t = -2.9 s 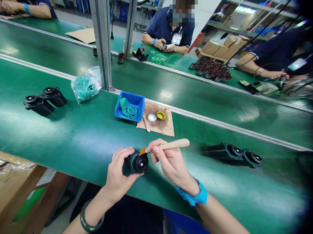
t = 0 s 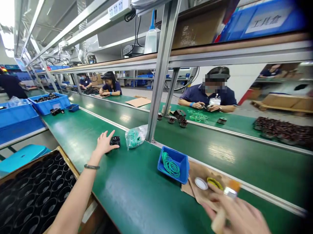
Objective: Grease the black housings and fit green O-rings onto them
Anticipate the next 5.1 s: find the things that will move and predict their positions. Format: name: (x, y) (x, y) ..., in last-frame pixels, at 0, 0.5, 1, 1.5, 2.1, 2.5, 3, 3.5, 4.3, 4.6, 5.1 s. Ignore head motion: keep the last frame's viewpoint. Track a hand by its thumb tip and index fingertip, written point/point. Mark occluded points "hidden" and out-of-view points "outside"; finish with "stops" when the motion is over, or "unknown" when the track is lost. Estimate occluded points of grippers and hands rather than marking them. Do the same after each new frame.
wooden-handled brush: (225, 205) (183, 166) (178, 164) (205, 218) outside outside outside (254, 189) (245, 188) (244, 200) (240, 233)
black housing: (115, 141) (136, 169) (173, 208) (181, 213) (182, 209) (183, 210) (185, 215) (188, 216) (188, 216) (188, 217) (184, 217)
green O-ring: hidden hidden hidden (178, 231) outside outside outside hidden hidden hidden hidden
left hand: (117, 145)/(113, 133) (137, 175)/(136, 161) (176, 229)/(170, 191) outside/(171, 204) outside/(177, 211) outside/(174, 224) outside outside/(172, 208) outside/(171, 209) outside/(171, 208) outside/(171, 209)
right hand: (196, 201)/(202, 198) (177, 167)/(177, 167) (179, 164)/(176, 167) (185, 217)/(198, 224) outside outside outside (246, 179)/(227, 177) (235, 178)/(227, 185) unknown

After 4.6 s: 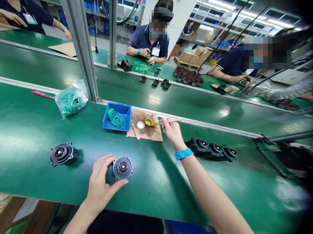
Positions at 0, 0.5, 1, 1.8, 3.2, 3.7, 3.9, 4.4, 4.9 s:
wooden-handled brush: (162, 127) (158, 153) (149, 154) (156, 161) (137, 165) (187, 141) (193, 129) (162, 111) (164, 115)
black housing: (122, 168) (122, 168) (122, 168) (130, 176) (129, 171) (180, 147) (188, 144) stops
black housing: (64, 154) (64, 154) (64, 154) (64, 154) (64, 154) (91, 157) (113, 164) (118, 166) (118, 166)
green O-ring: hidden hidden hidden (134, 175) hidden hidden hidden (189, 142) (189, 142)
left hand: (125, 177)/(116, 158) (126, 177)/(116, 159) (127, 179)/(116, 160) (136, 183)/(124, 169) (105, 172)/(93, 148) (98, 164)/(90, 143) (114, 171)/(107, 148) (119, 174)/(112, 156) (119, 174)/(112, 156)

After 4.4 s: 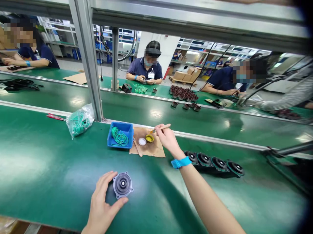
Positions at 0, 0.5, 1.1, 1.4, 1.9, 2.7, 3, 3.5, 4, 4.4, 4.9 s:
wooden-handled brush: (160, 129) (163, 132) (165, 138) (170, 138) (170, 149) (173, 156) (167, 163) (141, 184) (144, 192) (141, 197) (138, 199)
left hand: (124, 194)/(116, 174) (124, 194)/(116, 174) (124, 194)/(117, 174) (126, 195)/(116, 173) (116, 142)/(118, 142) (122, 134)/(121, 136) (117, 183)/(124, 182) (124, 201)/(122, 180) (124, 195)/(120, 189) (125, 194)/(120, 184) (124, 195)/(118, 183)
right hand: (155, 127)/(154, 131) (158, 131)/(157, 136) (160, 135)/(160, 140) (166, 135)/(162, 138) (167, 146)/(164, 144) (169, 151)/(164, 151) (163, 160)/(157, 160) (127, 197)/(130, 186) (132, 193)/(132, 195) (135, 198)/(133, 204) (131, 198)/(129, 203)

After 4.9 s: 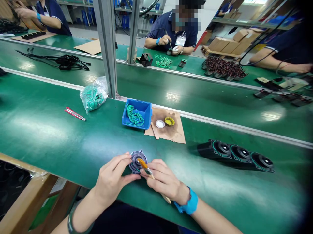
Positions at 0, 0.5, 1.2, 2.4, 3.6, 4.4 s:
wooden-handled brush: (154, 180) (151, 182) (171, 165) (185, 162) (225, 184) (232, 194)
black housing: (138, 162) (137, 161) (136, 161) (145, 172) (139, 164) (150, 165)
green O-ring: (137, 164) (137, 163) hidden (146, 172) (140, 164) hidden
left hand: (139, 173)/(133, 161) (131, 170)/(133, 174) (138, 169)/(131, 153) (141, 174)/(142, 164) (140, 174)/(136, 155) (150, 177)/(137, 141)
right hand: (146, 178)/(143, 181) (146, 184)/(142, 188) (170, 160)/(161, 170) (171, 159)/(168, 172) (216, 178)/(200, 169) (212, 190)/(204, 185)

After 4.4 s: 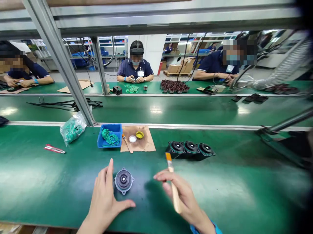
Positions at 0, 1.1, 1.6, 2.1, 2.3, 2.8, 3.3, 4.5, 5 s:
wooden-handled brush: (173, 182) (222, 145) (162, 149) (95, 154) (85, 141) (136, 136) (151, 142) (139, 148) (139, 148)
black housing: (124, 181) (175, 148) (193, 139) (193, 139) (193, 139) (193, 139) (193, 139) hidden hidden
red utility knife: (55, 149) (55, 149) (55, 149) (55, 149) (55, 149) (55, 149) (55, 149) (71, 140) (81, 74)
left hand: (127, 194)/(110, 160) (181, 161)/(176, 133) (188, 160)/(181, 136) (77, 159)/(77, 153) (72, 142)/(74, 132) unknown
right hand: (162, 184)/(157, 182) (193, 149)/(196, 143) unknown

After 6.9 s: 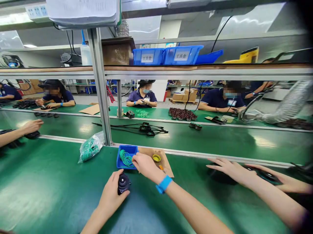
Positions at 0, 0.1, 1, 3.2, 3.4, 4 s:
wooden-handled brush: (162, 169) (162, 169) (162, 169) (162, 169) (162, 169) (173, 168)
black housing: (123, 184) (125, 183) (130, 186) (131, 192) stops
left hand: (124, 189)/(124, 170) (127, 191)/(124, 171) (133, 204)/(128, 180) outside unknown
right hand: (134, 161)/(134, 164) (125, 160)/(127, 159) (135, 180)/(131, 179) unknown

